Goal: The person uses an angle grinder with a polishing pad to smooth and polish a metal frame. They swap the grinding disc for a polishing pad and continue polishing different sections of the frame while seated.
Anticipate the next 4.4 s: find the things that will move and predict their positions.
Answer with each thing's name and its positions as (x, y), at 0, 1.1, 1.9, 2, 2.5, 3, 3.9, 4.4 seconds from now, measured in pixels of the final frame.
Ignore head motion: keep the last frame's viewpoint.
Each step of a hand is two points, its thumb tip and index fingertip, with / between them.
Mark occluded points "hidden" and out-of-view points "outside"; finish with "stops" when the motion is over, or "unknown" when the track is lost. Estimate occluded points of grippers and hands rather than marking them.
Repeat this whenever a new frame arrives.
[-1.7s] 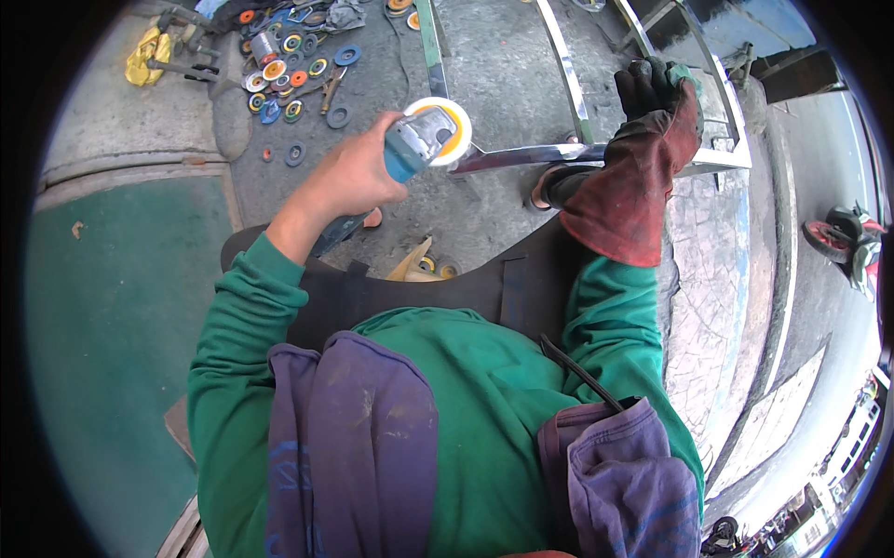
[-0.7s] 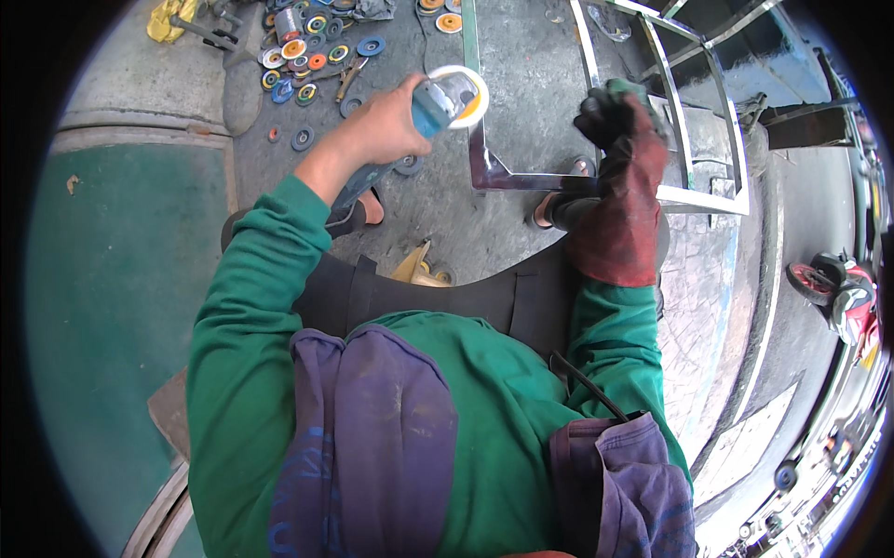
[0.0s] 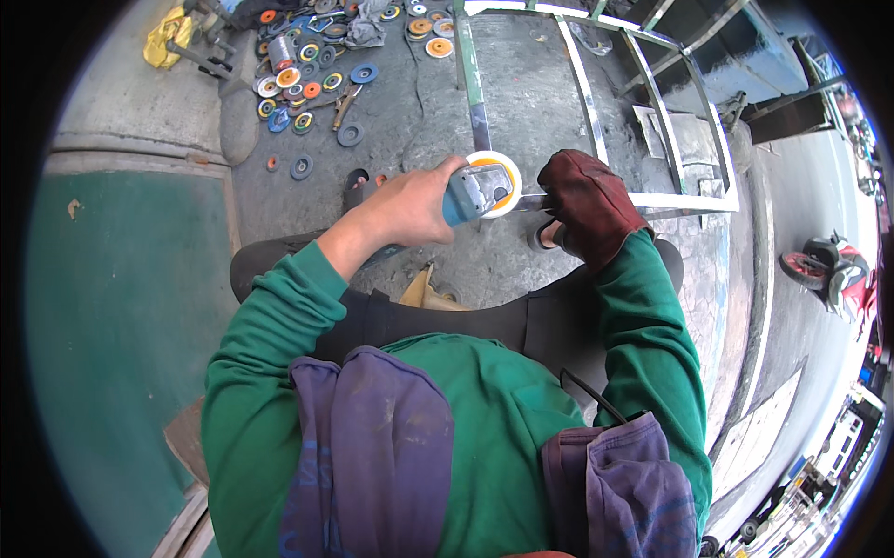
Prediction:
blue angle grinder with polishing pad: (472, 191) (443, 158) (456, 152) (455, 152) (450, 154) (449, 195) (452, 195) (430, 130)
green polishing compound block: hidden (540, 158) (507, 156) (506, 155) (505, 153) (546, 123) (584, 107) (592, 106)
left hand: (441, 235)/(459, 166) (420, 202)/(432, 138) (447, 196)/(436, 130) (445, 200)/(435, 132) (443, 199)/(431, 132) (423, 239)/(431, 168) (425, 237)/(438, 170) (412, 172)/(414, 112)
right hand: (549, 159)/(540, 162) (557, 173)/(547, 176) (508, 160)/(498, 162) (507, 158)/(498, 160) (509, 156)/(502, 155) (554, 127)/(538, 127) (591, 114)/(577, 108) (601, 112)/(580, 106)

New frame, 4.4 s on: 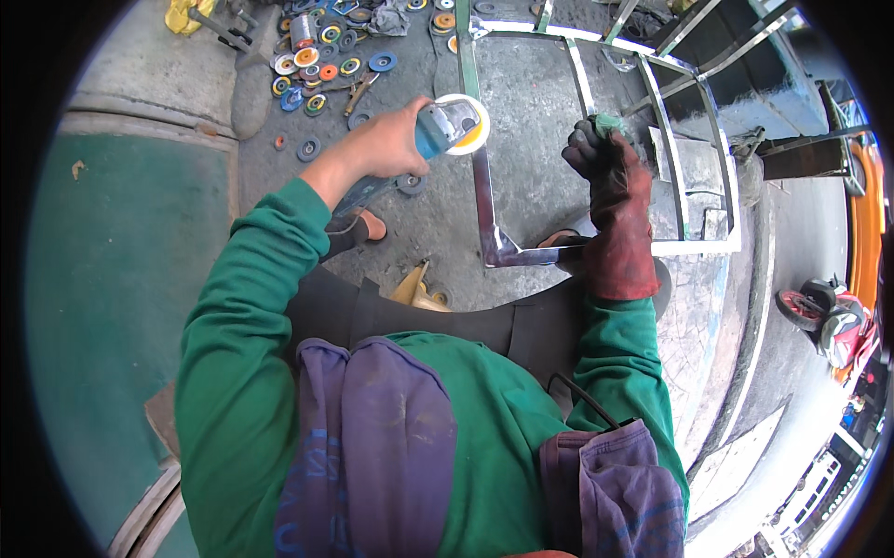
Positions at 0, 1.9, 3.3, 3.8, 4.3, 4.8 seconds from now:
blue angle grinder with polishing pad: (440, 128) (445, 125) (461, 211) (445, 137) (458, 131) (452, 141)
left hand: (416, 170)/(426, 109) (419, 167)/(434, 108) (416, 224)/(461, 175) (419, 171)/(445, 112) (432, 159)/(458, 106) (429, 178)/(450, 114)
right hand: (616, 131)/(595, 122) (612, 130)/(590, 122) (630, 141)/(602, 131) (639, 145)/(605, 131) (632, 143)/(608, 128) (629, 138)/(613, 126)

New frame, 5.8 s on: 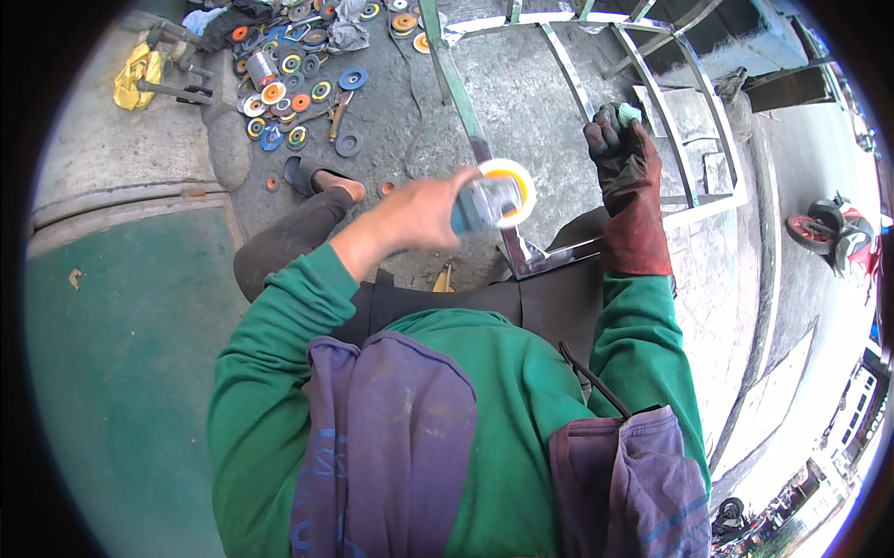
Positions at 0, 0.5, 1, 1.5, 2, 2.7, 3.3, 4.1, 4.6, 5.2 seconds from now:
blue angle grinder with polishing pad: (482, 202) (447, 123) (454, 131) (449, 130) (443, 129) (451, 140) (448, 138) (455, 146) (457, 171) (450, 156)
green polishing compound block: (630, 114) (629, 112) (629, 113) (627, 113) (597, 112) (505, 143) (503, 146) (518, 140) (585, 139) (612, 148)
left hand: (449, 240)/(471, 176) (433, 164)/(432, 101) (434, 171)/(440, 108) (432, 171)/(435, 106) (429, 173)/(425, 107) (449, 188)/(426, 123) (449, 185)/(426, 118) (447, 192)/(436, 122) (433, 216)/(438, 149) (425, 195)/(435, 130)
right hand: (637, 125)/(621, 109) (637, 123)/(618, 105) (638, 122)/(619, 105) (637, 123)/(618, 106) (600, 120)/(582, 111) (507, 148)/(504, 142) (507, 157)/(507, 149) (519, 148)/(512, 142) (595, 145)/(590, 139) (624, 158)/(602, 142)

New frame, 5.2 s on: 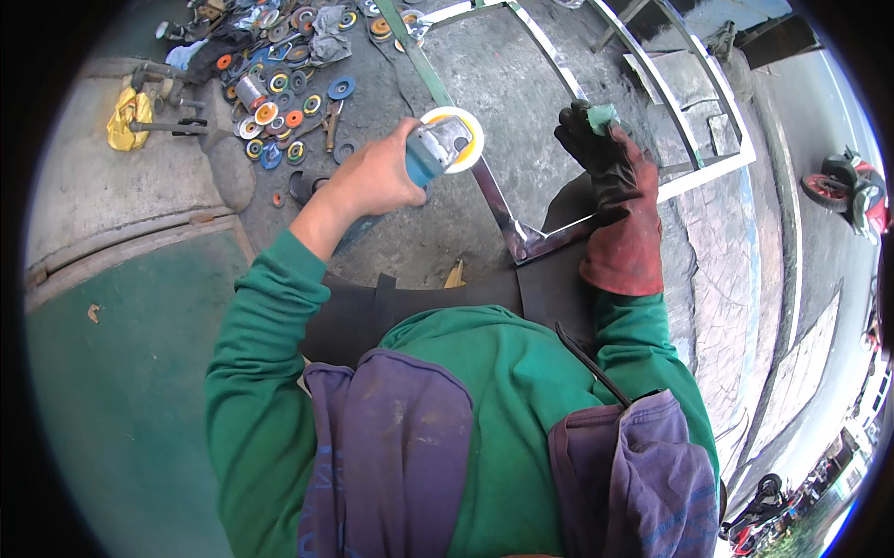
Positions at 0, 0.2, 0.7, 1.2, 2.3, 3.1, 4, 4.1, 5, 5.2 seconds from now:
blue angle grinder with polishing pad: (433, 149) (449, 169) (463, 205) (464, 199) (411, 96) (406, 92) (391, 83) (399, 95) (466, 189) (423, 97)
green polishing compound block: (602, 117) (601, 117) (600, 116) (602, 117) (604, 117) (606, 118) (602, 119) (601, 118) (609, 115) (624, 119)
left hand: (413, 191)/(415, 125) (423, 213)/(429, 147) (428, 244)/(445, 177) (440, 243)/(447, 174) (402, 144)/(389, 81) (399, 137)/(384, 75) (389, 127)/(367, 70) (389, 131)/(371, 72) (430, 233)/(454, 165) (416, 139)/(406, 77)

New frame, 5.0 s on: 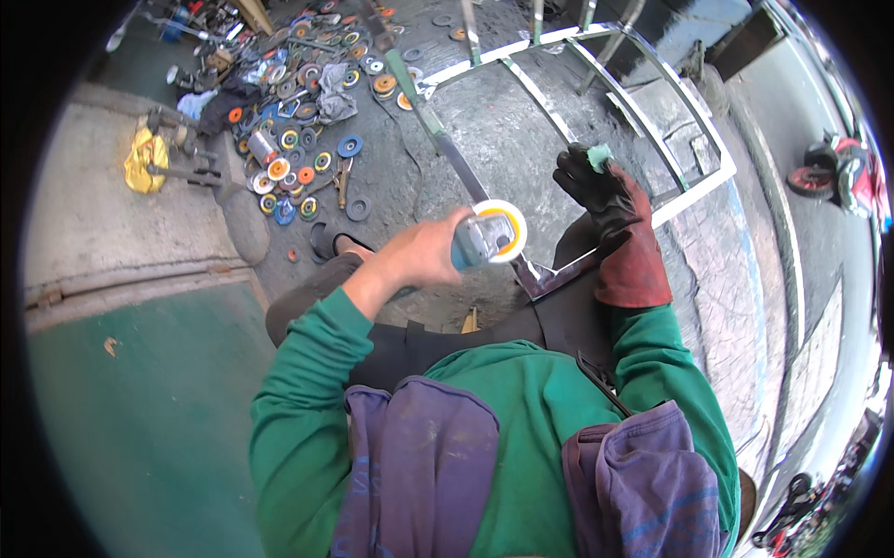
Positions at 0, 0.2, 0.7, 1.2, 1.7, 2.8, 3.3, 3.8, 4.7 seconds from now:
blue angle grinder with polishing pad: (479, 237) (435, 154) (488, 207) (436, 137) (426, 133) (432, 128) (446, 150) (481, 202) (479, 206)
green polishing compound block: (599, 156) (613, 157) (646, 165) (633, 162) (632, 160) (636, 161) (632, 161) (639, 162) (619, 158)
left hand: (450, 279)/(466, 216) (432, 193)/(417, 135) (457, 239)/(479, 179) (423, 173)/(417, 117) (418, 173)/(406, 119) (423, 170)/(411, 115) (430, 185)/(426, 130) (458, 238)/(472, 177) (453, 242)/(464, 183)
right hand: (613, 164)/(584, 151) (615, 162)/(586, 150) (638, 178)/(621, 161) (590, 189)/(589, 170) (591, 188)/(582, 167) (635, 167)/(612, 153) (634, 159)/(610, 150) (622, 176)/(608, 154) (626, 160)/(604, 153)

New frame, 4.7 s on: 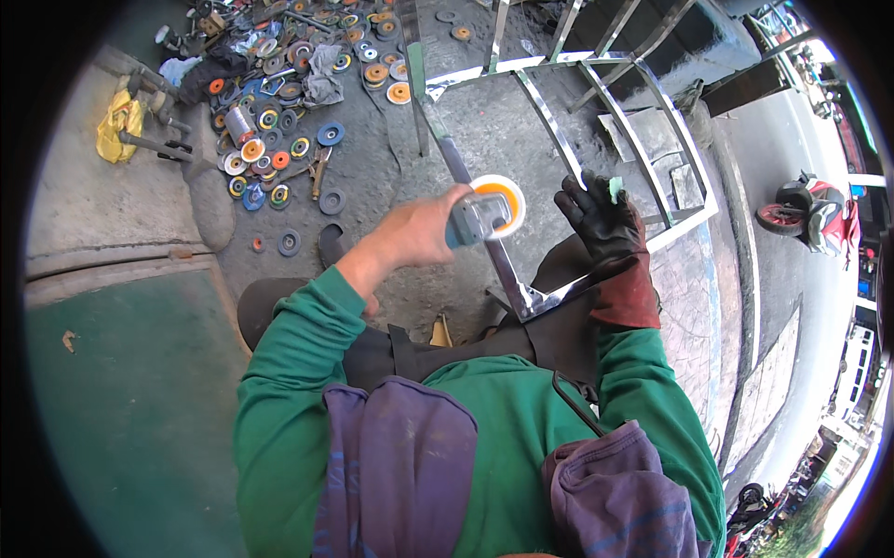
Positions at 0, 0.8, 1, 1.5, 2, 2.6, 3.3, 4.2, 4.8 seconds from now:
blue angle grinder with polishing pad: (475, 219) (400, 127) (405, 126) (400, 122) (405, 128) (371, 119) (424, 152) (408, 121) (403, 113)
left hand: (444, 254)/(462, 193) (395, 166)/(369, 105) (396, 167)/(373, 105) (397, 166)/(366, 105) (404, 169)/(374, 113) (375, 156)/(345, 101) (419, 194)/(402, 141) (411, 155)/(398, 117) (408, 147)/(390, 109)
right hand: (623, 190)/(602, 180) (614, 188)/(584, 171) (614, 188)/(582, 170) (622, 191)/(587, 172) (616, 187)/(582, 172) (618, 190)/(583, 171) (603, 190)/(577, 175) (621, 198)/(578, 181) (609, 199)/(579, 181)

